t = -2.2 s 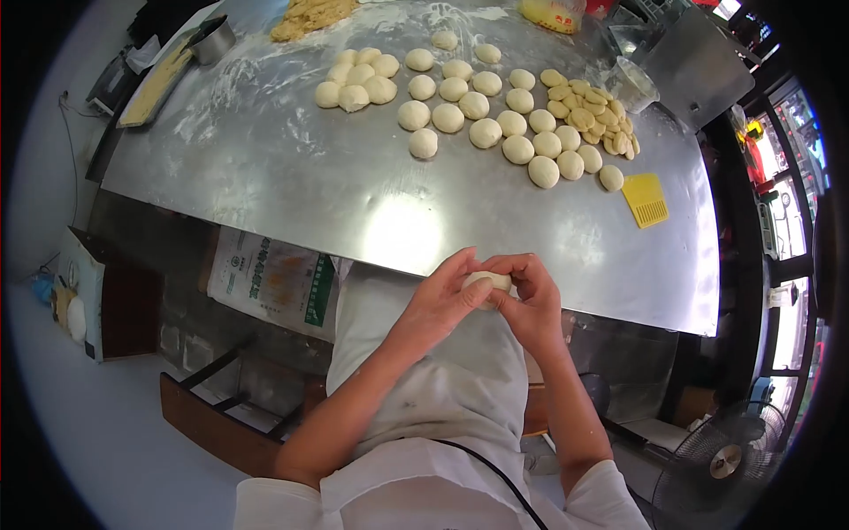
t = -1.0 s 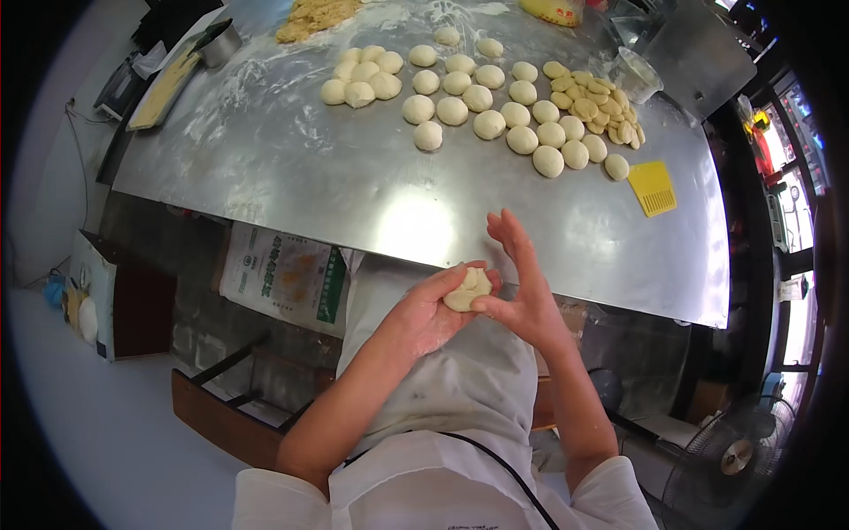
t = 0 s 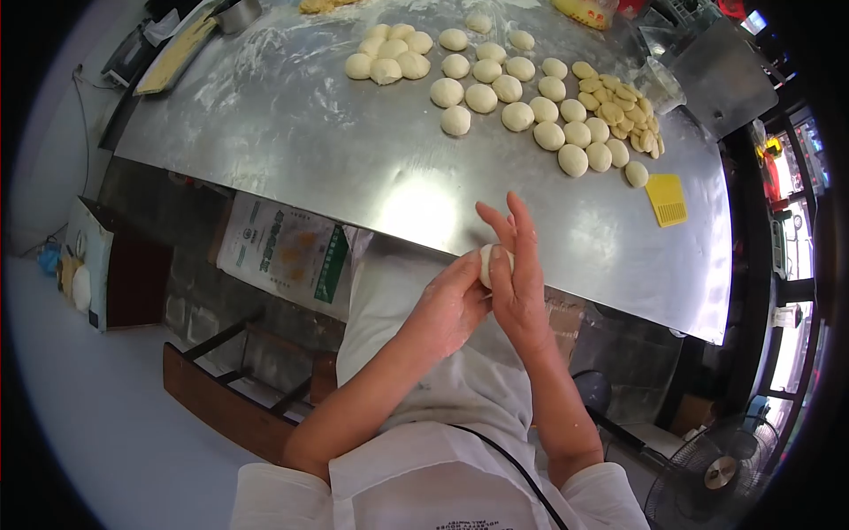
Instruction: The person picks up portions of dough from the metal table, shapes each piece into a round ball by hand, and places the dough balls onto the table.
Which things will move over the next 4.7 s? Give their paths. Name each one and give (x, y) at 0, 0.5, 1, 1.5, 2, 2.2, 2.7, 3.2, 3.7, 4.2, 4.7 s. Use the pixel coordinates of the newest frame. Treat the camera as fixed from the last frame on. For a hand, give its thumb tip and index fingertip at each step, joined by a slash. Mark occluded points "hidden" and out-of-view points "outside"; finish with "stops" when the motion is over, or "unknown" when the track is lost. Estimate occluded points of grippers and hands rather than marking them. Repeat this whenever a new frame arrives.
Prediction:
white dough ball: (495, 266) (505, 271) (497, 279) (500, 274) (488, 275) (480, 279) (490, 133) stops
white dough ball: (413, 65) (413, 65) (413, 65) (413, 65) (413, 65) (413, 65) (413, 65) (413, 65) (416, 60) (365, 142) (372, 148)
left hand: (472, 251)/(500, 250) (482, 246)/(513, 254) (482, 252)/(513, 264) (476, 255)/(509, 274) (467, 254)/(504, 257) (466, 244)/(505, 244) (516, 153)/(518, 122) (389, 120)/(393, 91) (410, 74)/(427, 62) (361, 144)/(358, 127) (417, 130)/(385, 100)
right hand: (487, 249)/(512, 196) (498, 257)/(494, 233) (482, 287)/(489, 247) (505, 270)/(506, 220) (489, 281)/(501, 222) (477, 272)/(482, 240) (551, 246)/(550, 229) (555, 241)/(555, 230) stops

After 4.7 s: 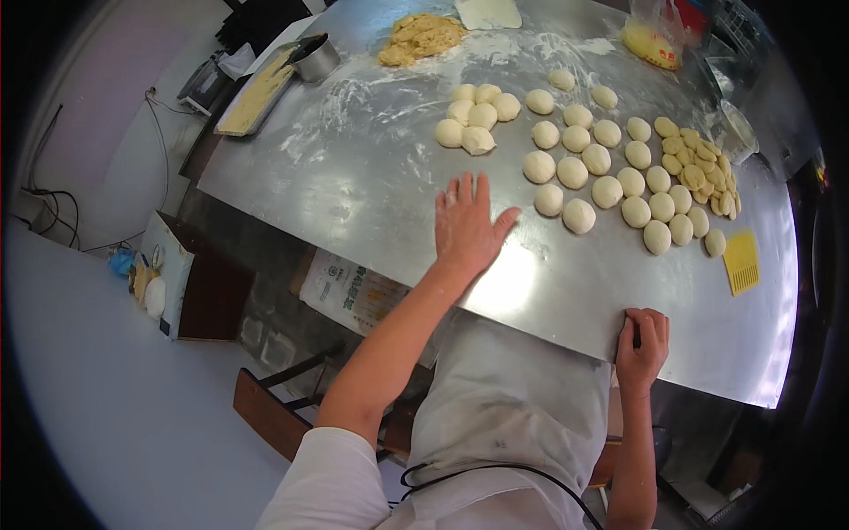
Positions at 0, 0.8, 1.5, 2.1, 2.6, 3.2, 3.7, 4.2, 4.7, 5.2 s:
white dough ball: (450, 132) (450, 132) (450, 132) (449, 133) (414, 153) (553, 251) (581, 278) (580, 278) (583, 283) (614, 336)
left hand: (511, 210)/(478, 176) (392, 145)/(349, 143) (404, 81)/(383, 71) (450, 144)/(444, 117) (415, 154)/(404, 146) (528, 227)/(555, 231) (595, 276)/(594, 259) (583, 276)/(591, 270) (587, 279)/(593, 272) (627, 329)/(632, 329)
right hand: (633, 323)/(633, 315) (633, 323)/(632, 313) (636, 322)/(637, 315) (633, 320)/(634, 312) (633, 319)/(635, 313) (619, 305)/(640, 281) (653, 324)/(672, 292) (649, 279)/(678, 253) (712, 298)/(696, 291) (634, 320)/(638, 262)

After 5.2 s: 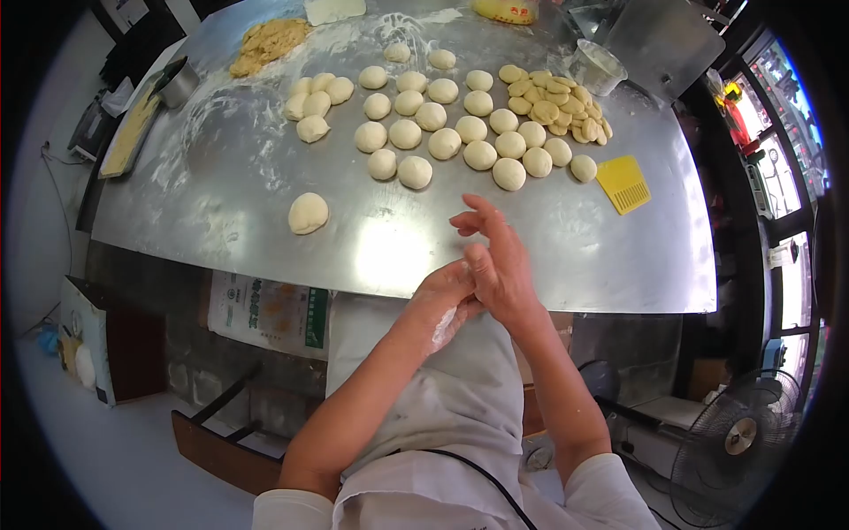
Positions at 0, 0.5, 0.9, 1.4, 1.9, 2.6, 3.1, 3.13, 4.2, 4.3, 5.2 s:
white dough ball: (467, 276) (450, 264) (454, 276) (452, 269) (456, 267) (452, 270) (461, 271) (465, 270) (470, 277) (468, 279) (462, 184)
left hand: (478, 265)/(492, 265) (437, 252)/(456, 243) (457, 264)/(462, 252) (440, 257)/(464, 254) (471, 267)/(479, 260) (457, 266)/(468, 254) (432, 246)/(462, 251) (432, 247)/(463, 250) (441, 257)/(478, 269) (442, 255)/(479, 258) (394, 214)/(400, 190)
right hand: (466, 249)/(471, 195) (457, 290)/(474, 224) (442, 295)/(436, 247) (440, 292)/(458, 221) (446, 290)/(447, 245) (442, 292)/(448, 247) (442, 270)/(440, 244) (445, 267)/(442, 242) (451, 266)/(445, 246) (450, 268)/(449, 243) (508, 258)/(506, 245)

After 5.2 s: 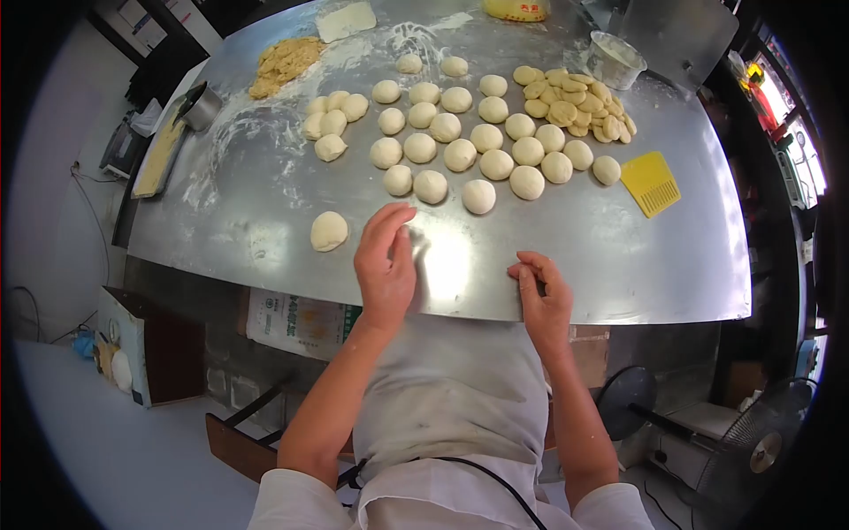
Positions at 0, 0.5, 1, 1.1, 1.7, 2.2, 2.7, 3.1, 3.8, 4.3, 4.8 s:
white dough ball: (329, 231) (331, 227) (358, 275) (352, 287) (301, 237) hidden hidden hidden hidden (299, 206) (391, 242)
left hand: (404, 232)/(408, 209) (342, 227)/(320, 221) (350, 267)/(352, 260) (348, 281)/(351, 271) (316, 203)/(298, 186) (200, 224)/(187, 223) (198, 178)/(194, 179) (288, 183)/(272, 167) (331, 181)/(307, 158) (301, 201)/(288, 191) (385, 227)/(393, 218)
right hand: (525, 272)/(523, 257) (517, 272)/(513, 264) (378, 307)/(378, 249) (352, 314)/(343, 251) (387, 293)/(375, 266) (424, 276)/(415, 255) (422, 276)/(418, 255) (420, 280)/(409, 257) (418, 280)/(409, 258) (416, 280)/(408, 262) (395, 279)/(408, 220)

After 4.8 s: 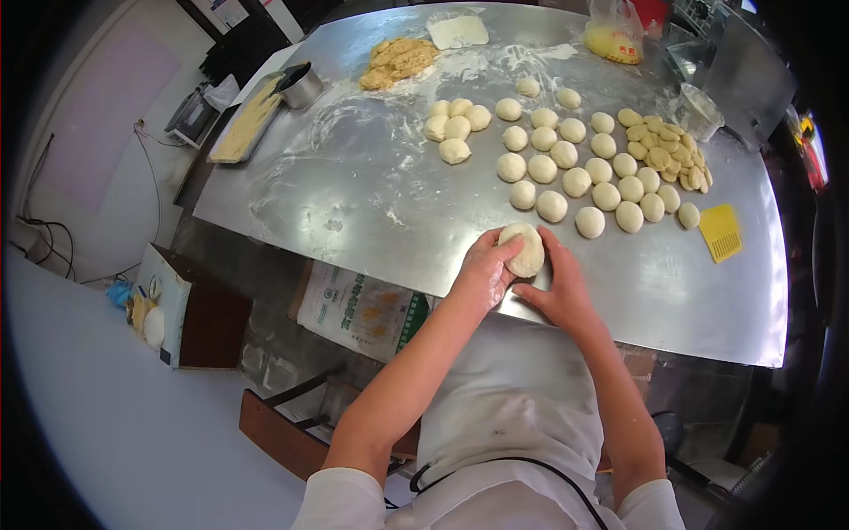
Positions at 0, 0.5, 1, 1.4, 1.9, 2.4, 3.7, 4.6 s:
white dough ball: (521, 250) (549, 259) (551, 260) (557, 264) (554, 260) (560, 267) (561, 273) (370, 172)
left hand: (518, 236)/(519, 229) (545, 245)/(558, 244) (568, 249)/(570, 249) (568, 248)/(576, 260) (545, 246)/(565, 252) (545, 253)/(574, 267) (554, 254)/(572, 249) (401, 225)/(359, 209)
right hand: (519, 285)/(540, 232) (544, 269)/(550, 229) (553, 280)/(564, 237) (553, 268)/(553, 240) (568, 252)/(569, 216) (587, 236)/(565, 229) (569, 273)/(566, 243) (592, 298)/(592, 285)

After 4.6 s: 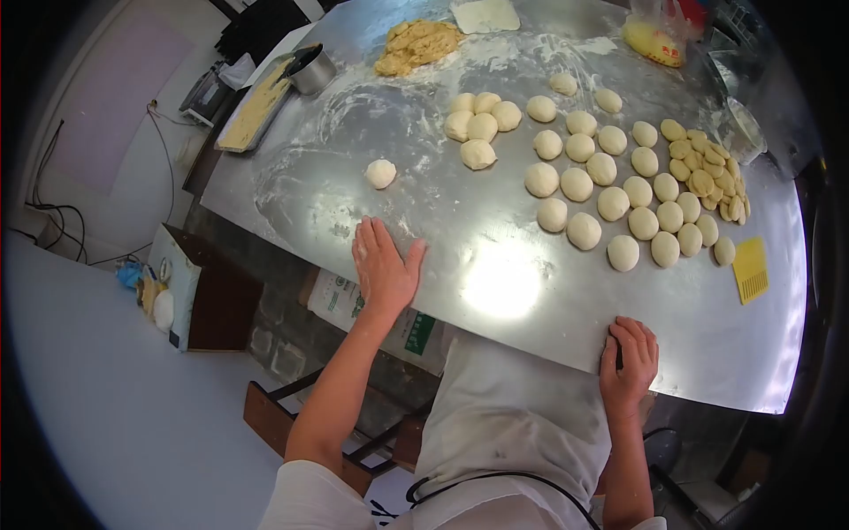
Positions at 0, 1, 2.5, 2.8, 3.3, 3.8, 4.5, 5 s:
white dough ball: (478, 155) (439, 220) (447, 188) (460, 198) (481, 246) (470, 243) (468, 253) (487, 266)
left hand: (413, 238)/(367, 217) (442, 236)/(426, 210) (485, 212)/(463, 180) (444, 198)/(434, 165) (502, 251)/(483, 225) (488, 226)/(462, 233) (485, 201)/(470, 178) (480, 259)/(472, 250)

